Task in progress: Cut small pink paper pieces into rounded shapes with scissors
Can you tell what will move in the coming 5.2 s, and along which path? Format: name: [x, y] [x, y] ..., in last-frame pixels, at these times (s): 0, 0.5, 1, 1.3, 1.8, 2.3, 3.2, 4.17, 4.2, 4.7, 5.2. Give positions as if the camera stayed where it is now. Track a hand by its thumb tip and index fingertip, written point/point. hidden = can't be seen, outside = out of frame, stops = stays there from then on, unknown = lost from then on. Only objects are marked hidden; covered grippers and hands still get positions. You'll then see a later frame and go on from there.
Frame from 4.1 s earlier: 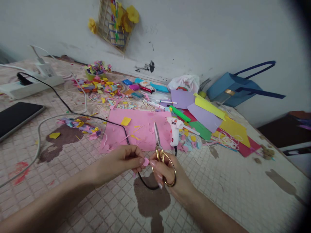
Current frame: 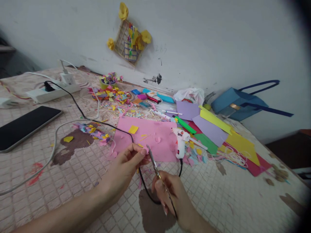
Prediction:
gold-handled scissors: [159, 178] [165, 177] [164, 176] [164, 176] [170, 168] [171, 167] [174, 183] [174, 187] stops
small round pink paper piece: [146, 150] [147, 151] [147, 151] [147, 151] [154, 173] [157, 173] [148, 172] [145, 172] stops
left hand: [148, 150]/[145, 155] [149, 150]/[147, 156] [148, 151]/[146, 156] [148, 150]/[146, 156] [156, 171]/[153, 175] [161, 176]/[158, 179] [152, 174]/[149, 177] [147, 172]/[143, 174] stops
right hand: [155, 180]/[159, 194] [163, 180]/[162, 194] [160, 179]/[164, 194] [158, 180]/[165, 193] [158, 174]/[159, 178] [158, 173]/[160, 178] [170, 184]/[173, 200] [174, 192]/[180, 207] [174, 192]/[180, 207] [173, 194]/[181, 205] [171, 195]/[182, 204]

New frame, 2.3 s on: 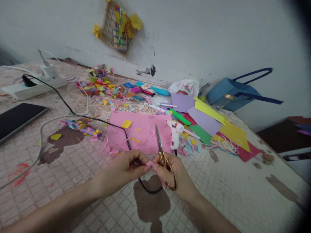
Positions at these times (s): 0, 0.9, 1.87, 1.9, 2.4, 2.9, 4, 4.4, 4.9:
gold-handled scissors: [163, 158] [165, 173] [166, 177] [166, 177] [165, 178] [165, 177] [158, 159] [150, 138] [142, 136]
small round pink paper piece: [150, 164] [139, 165] [137, 164] [137, 164] [137, 164] [137, 163] hidden hidden hidden
left hand: [154, 167]/[151, 171] [143, 166]/[140, 169] [138, 165]/[135, 167] [138, 165]/[135, 167] [139, 165]/[135, 165] [140, 164]/[136, 166] [119, 141]/[114, 145] [113, 138]/[109, 141] [101, 133]/[94, 136]
right hand: [151, 164]/[153, 170] [162, 174]/[166, 189] [167, 182]/[173, 195] [166, 182]/[173, 195] [166, 184]/[174, 193] [163, 184]/[175, 192] [156, 165]/[164, 171] [152, 143]/[153, 144] [135, 149]/[132, 148]

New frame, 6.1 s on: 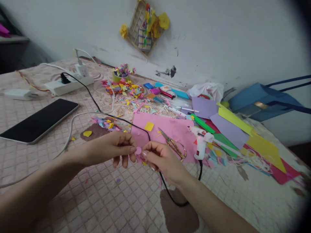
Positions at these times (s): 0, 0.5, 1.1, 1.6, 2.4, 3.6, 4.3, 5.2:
small round pink paper piece: [138, 150] [138, 150] [139, 150] [141, 153] [142, 152] [143, 151] [142, 154] [136, 144]
small round pink paper piece: [144, 156] [144, 155] [144, 156] hidden hidden hidden [144, 158] [141, 162]
left hand: [137, 154]/[135, 155] [140, 151]/[136, 153] [139, 152]/[136, 154] [141, 153]/[138, 156] [143, 152]/[139, 156] [143, 151]/[139, 155] [145, 153]/[144, 153] [136, 143]/[134, 143]
right hand: [141, 152]/[143, 157] [142, 152]/[144, 156] [142, 152]/[145, 156] [142, 154]/[144, 156] [144, 153]/[147, 156] [145, 153]/[147, 156] [145, 153]/[147, 155] [146, 160]/[145, 163]

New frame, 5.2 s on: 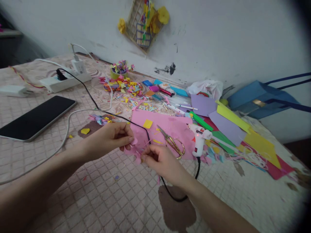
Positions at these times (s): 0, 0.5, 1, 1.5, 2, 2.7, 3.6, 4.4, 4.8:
white hot glue gun: [201, 136] [201, 136] [211, 132] [193, 135] [183, 136] [181, 136] [184, 137] [191, 131] [200, 135]
small round pink paper piece: [134, 141] hidden hidden hidden [141, 137] [140, 140] [140, 141] hidden hidden
left hand: [134, 140]/[132, 141] [132, 139]/[133, 141] [133, 140]/[131, 140] [134, 138]/[134, 137] [133, 137]/[137, 140] [131, 142]/[138, 146] [132, 144]/[138, 146] [133, 141]/[138, 146] [127, 132]/[129, 135]
right hand: [144, 157]/[143, 160] [204, 152]/[208, 152] [202, 135]/[203, 145] [186, 147]/[189, 153] [176, 148]/[181, 159] [173, 151]/[182, 162] [173, 152]/[178, 162] [182, 138]/[183, 146] [198, 138]/[195, 142]

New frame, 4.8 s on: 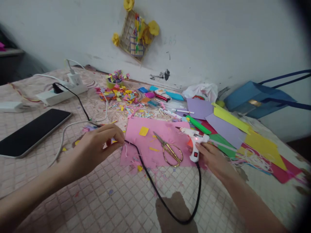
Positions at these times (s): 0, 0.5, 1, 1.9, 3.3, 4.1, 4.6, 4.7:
thin pale pink paper strip: [126, 150] [126, 150] [126, 150] [130, 149] [131, 147] [132, 145] hidden hidden
left hand: [120, 142]/[123, 145] [117, 143]/[117, 147] [112, 147]/[111, 150] [122, 144]/[125, 147] [126, 147]/[126, 146] [127, 144]/[130, 144] [125, 144]/[130, 143] [123, 145]/[130, 143]
right hand: [195, 143]/[193, 148] [173, 148]/[172, 154] [130, 161]/[132, 156] [138, 153]/[133, 153] [136, 149]/[136, 149] [136, 148]/[134, 146] [136, 154]/[133, 147] [135, 157]/[132, 147]

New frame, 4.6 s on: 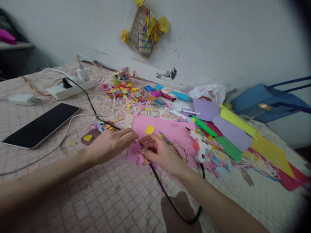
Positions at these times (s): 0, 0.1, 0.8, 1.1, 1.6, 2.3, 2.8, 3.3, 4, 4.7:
small round pink paper piece: [138, 141] [137, 141] [138, 143] [138, 145] [136, 146] [136, 148] [135, 149] [137, 150] [139, 149] [142, 157]
left hand: [132, 141]/[137, 140] [131, 142]/[136, 141] [129, 144]/[134, 145] [127, 144]/[134, 148] [125, 147]/[134, 150] [118, 151]/[123, 143] [132, 148]/[130, 158] [136, 151]/[129, 159] [137, 152]/[135, 158] [136, 154]/[138, 156]
right hand: [142, 152]/[140, 145] [142, 154]/[139, 145] [137, 151]/[138, 142] [141, 150]/[139, 144] [137, 152]/[137, 152] [138, 151]/[142, 151] [136, 151]/[139, 154] [135, 155]/[136, 157] [142, 152]/[143, 155] [140, 153]/[142, 157]

